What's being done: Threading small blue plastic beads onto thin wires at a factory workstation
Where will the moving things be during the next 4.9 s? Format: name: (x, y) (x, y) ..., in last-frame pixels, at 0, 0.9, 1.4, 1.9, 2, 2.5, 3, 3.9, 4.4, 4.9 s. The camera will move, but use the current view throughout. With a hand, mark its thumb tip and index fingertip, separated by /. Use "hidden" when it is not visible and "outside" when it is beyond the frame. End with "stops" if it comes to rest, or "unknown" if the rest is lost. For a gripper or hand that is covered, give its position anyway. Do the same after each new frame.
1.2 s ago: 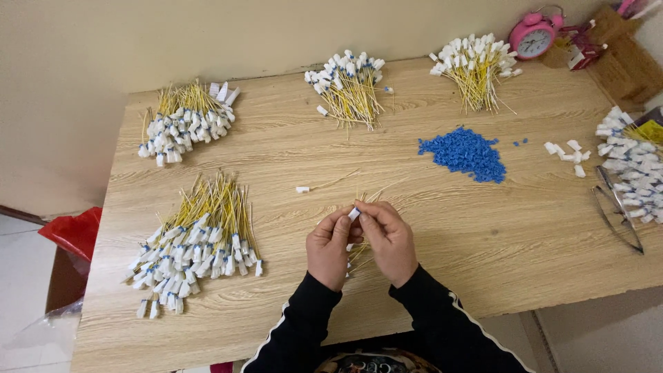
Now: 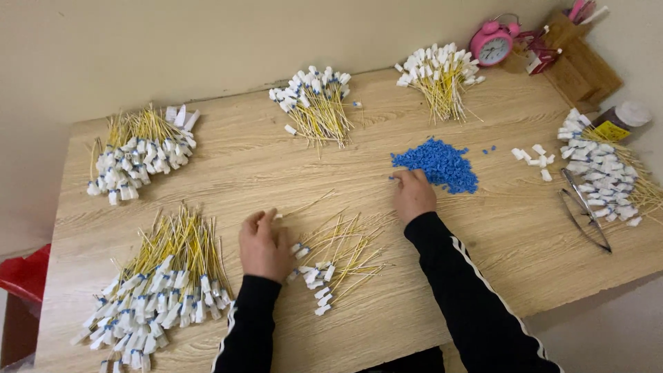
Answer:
yellow wire with white connector: (278, 216) (302, 225) (329, 250) (333, 253) stops
small blue plastic bead: (393, 177) (363, 212) (335, 244) (338, 245) (338, 246) (346, 247) (348, 249) (344, 247) (338, 250) (334, 254)
left hand: (282, 230)/(274, 211) (301, 228)/(302, 218) (330, 252)/(329, 238) (332, 258)/(333, 244) (331, 257)/(333, 246) (328, 256)/(327, 244) (331, 256)/(330, 244) (338, 259)/(335, 245) (332, 259)/(333, 248) (328, 257)/(332, 248)
right hand: (400, 185)/(394, 176) (364, 219)/(362, 211) (337, 249)/(336, 239) (338, 254)/(339, 240) (337, 255)/(338, 241) (351, 248)/(345, 242) (351, 253)/(343, 240) (343, 250)/(344, 235) (342, 255)/(338, 243) (338, 260)/(331, 248)

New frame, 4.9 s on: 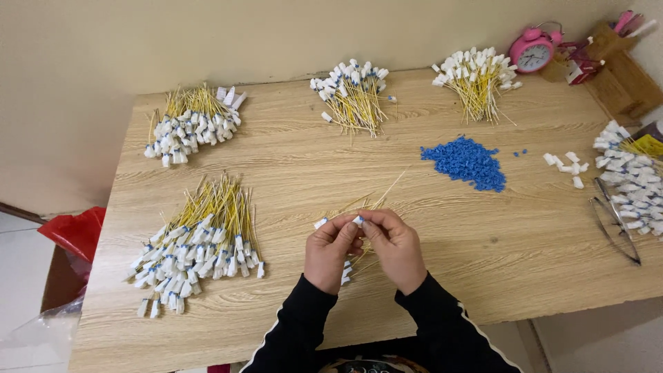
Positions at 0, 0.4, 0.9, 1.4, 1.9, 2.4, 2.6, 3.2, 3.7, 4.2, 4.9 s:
yellow wire with white connector: (358, 221) (357, 222) (353, 217) (354, 217) (361, 220) (362, 220) (360, 218) (334, 210) (322, 222) stops
small blue plastic bead: (360, 219) (366, 217) (373, 214) (365, 218) (365, 216) (364, 217) (358, 215) (338, 210) hidden hidden hidden
small bunch of yellow wires with white connectors: (355, 260) (355, 260) (355, 260) (355, 260) (355, 260) (355, 260) (355, 260) (355, 260) (355, 260) (330, 246) (342, 258)
left hand: (354, 224)/(358, 218) (360, 225)/(357, 215) (351, 221)/(352, 215) (354, 221)/(354, 215) (362, 224)/(360, 216) (361, 225)/(361, 218) (360, 222)/(358, 215) (335, 213)/(333, 205) (307, 223)/(311, 209) (314, 242)/(310, 213) (328, 240)/(331, 229)
right hand: (364, 224)/(358, 213) (364, 222)/(362, 217) (379, 212)/(374, 205) (367, 223)/(369, 214) (368, 217)/(367, 211) (370, 229)/(364, 215) (367, 229)/(362, 211) (397, 229)/(400, 200) (359, 255)/(357, 244) (351, 248)/(344, 235) (351, 248)/(345, 242)

